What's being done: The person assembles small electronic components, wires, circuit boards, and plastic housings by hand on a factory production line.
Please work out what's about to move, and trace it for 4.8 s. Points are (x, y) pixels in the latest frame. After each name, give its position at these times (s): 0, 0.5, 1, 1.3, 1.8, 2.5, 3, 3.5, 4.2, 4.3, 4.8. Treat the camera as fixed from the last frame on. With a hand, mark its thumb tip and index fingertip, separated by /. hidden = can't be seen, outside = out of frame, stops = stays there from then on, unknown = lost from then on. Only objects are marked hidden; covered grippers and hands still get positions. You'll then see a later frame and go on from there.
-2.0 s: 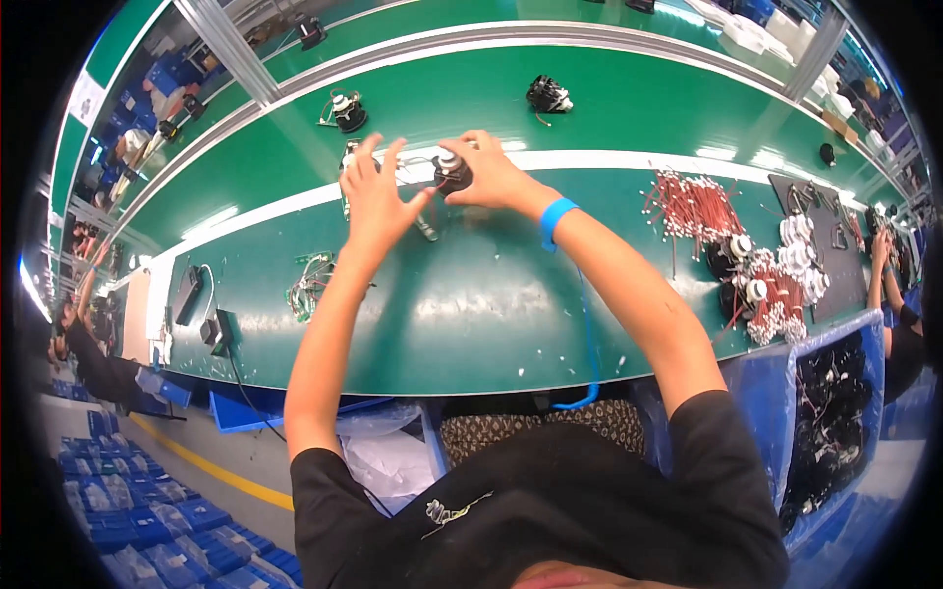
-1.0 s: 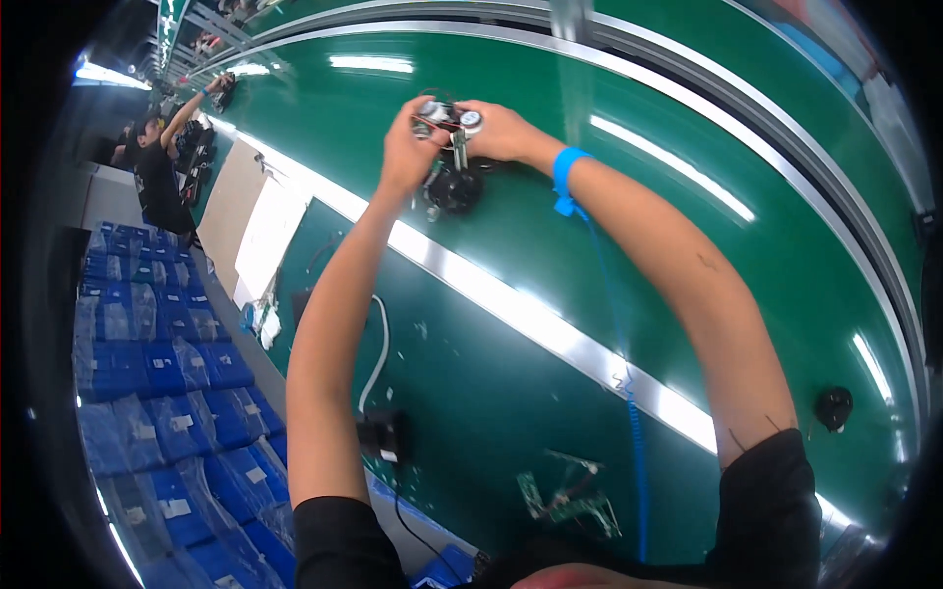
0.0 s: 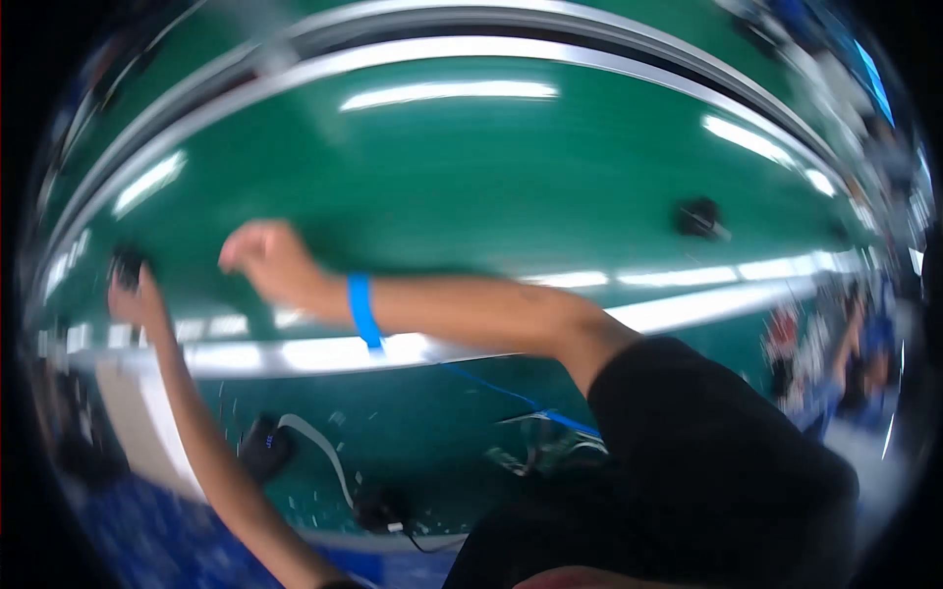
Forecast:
black motor housing with white cap: (698, 218) (698, 218) (656, 234) (674, 312) (691, 316) (688, 348) (693, 350) (696, 350) (698, 348) (699, 351) (706, 359)
left hand: (145, 260)/(130, 258) (606, 248)/(662, 196) (685, 274)/(655, 253) (692, 339)/(677, 316) (701, 343)/(700, 311) (692, 360)/(694, 317) (692, 360)/(694, 325) (692, 356)/(695, 324) (693, 359)/(700, 328) stops
right hand: (231, 253)/(227, 264) (730, 339)/(733, 327) (743, 287)/(744, 283) (739, 288)/(740, 284) (770, 316)/(771, 303) (708, 352)/(705, 343) (705, 354)/(703, 340) (705, 352)/(701, 342) (707, 348)/(702, 343) (705, 345)/(699, 340) (708, 352)/(700, 348)

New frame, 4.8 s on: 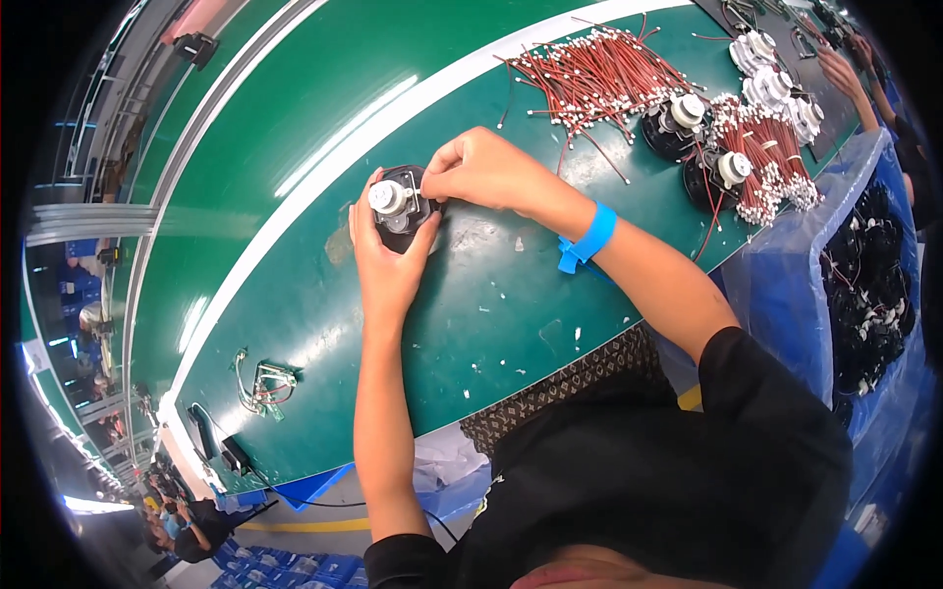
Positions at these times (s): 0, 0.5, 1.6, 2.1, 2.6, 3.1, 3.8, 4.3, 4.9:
red wire with white connectors: hidden hidden (459, 155) (432, 130) (424, 122) (425, 136) (423, 145) (428, 153) (415, 160)
green circuit boards joined by wires: (273, 387) (273, 387) (273, 387) (273, 387) (269, 377) (287, 368) (284, 343) (276, 330) (244, 338)
green circuit boards joined by wires: hidden hidden hidden hidden hidden (307, 356) (304, 336) (301, 356) (325, 367)
left hand: (437, 218)/(383, 173) (444, 221)/(395, 175) (265, 305)/(272, 293) (277, 393)/(251, 379) (268, 380)/(248, 372) (283, 387)/(266, 363) (281, 360)/(268, 343) (278, 361)/(267, 342) (222, 326)/(210, 299)
right hand: (427, 189)/(432, 193) (434, 191)/(445, 195) (465, 158)/(458, 136) (453, 106)/(452, 98) (457, 79)/(447, 73) (450, 82)/(435, 73) (444, 86)/(431, 84) (436, 100)/(421, 101) (411, 127)/(396, 125)

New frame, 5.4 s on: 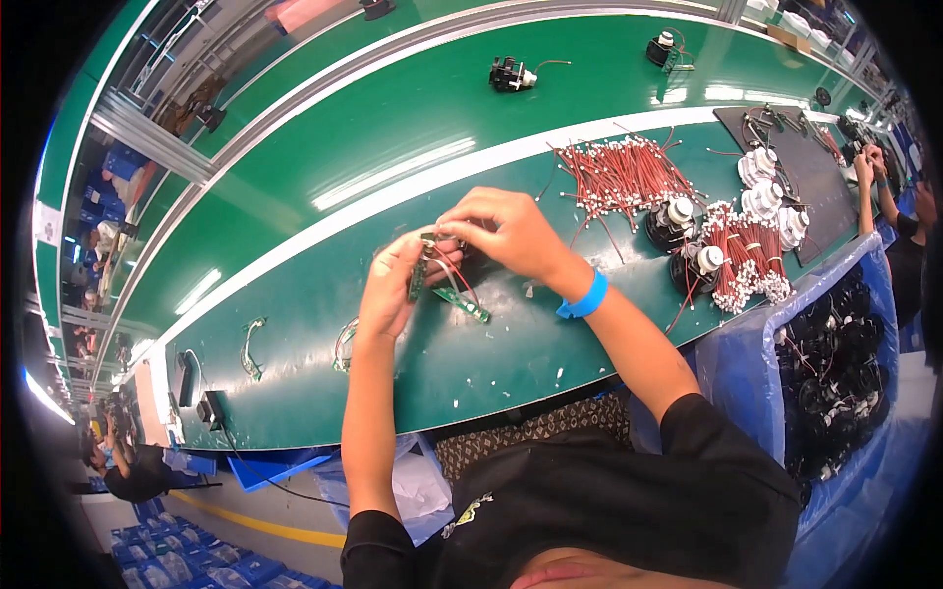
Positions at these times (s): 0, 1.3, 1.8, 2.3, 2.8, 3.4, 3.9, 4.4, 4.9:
red wire with white connectors: hidden hidden (425, 233) (421, 202) (428, 199) (448, 200) stops
green circuit boards joined by wires: (446, 280) (452, 310) (430, 285) (415, 279) (421, 278) (435, 282) (437, 280) (438, 282) (443, 287)
left hand: (415, 238)/(442, 230) (421, 279)/(436, 277) (392, 252)/(418, 240) (375, 250)/(398, 228) (384, 249)/(402, 223) (404, 252)/(422, 228) (412, 256)/(420, 227) (419, 256)/(419, 227) (421, 263)/(421, 235)
right hand: (452, 230)/(449, 223) (439, 282)/(433, 271) (466, 240)/(475, 205) (480, 204)/(488, 188) (466, 208)/(470, 205) (440, 264)/(435, 246) (440, 258)/(440, 242) stops

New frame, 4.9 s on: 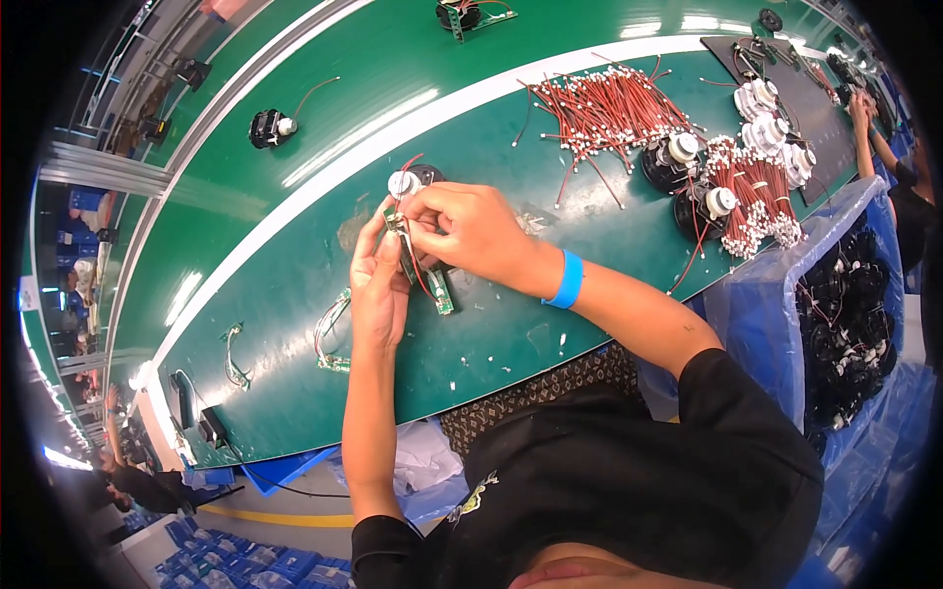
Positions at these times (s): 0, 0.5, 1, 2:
black motor housing with white cap: (413, 186) (399, 174) (325, 80) (271, 107)
red wire with white connectors: (411, 161) (403, 141) (313, 57) hidden
green circuit boards joined by wires: (418, 261) (421, 235) (357, 99) (299, 122)
black motor housing with white cap: (270, 128) (270, 128) (270, 128) (380, 302)
left hand: (391, 234)/(388, 202) (427, 201)/(375, 141) (344, 70)/(302, 57) (407, 224)/(427, 231)
right hand: (413, 231)/(414, 214) (444, 166)/(435, 150) (529, 148)/(532, 140) (464, 183)/(467, 173)

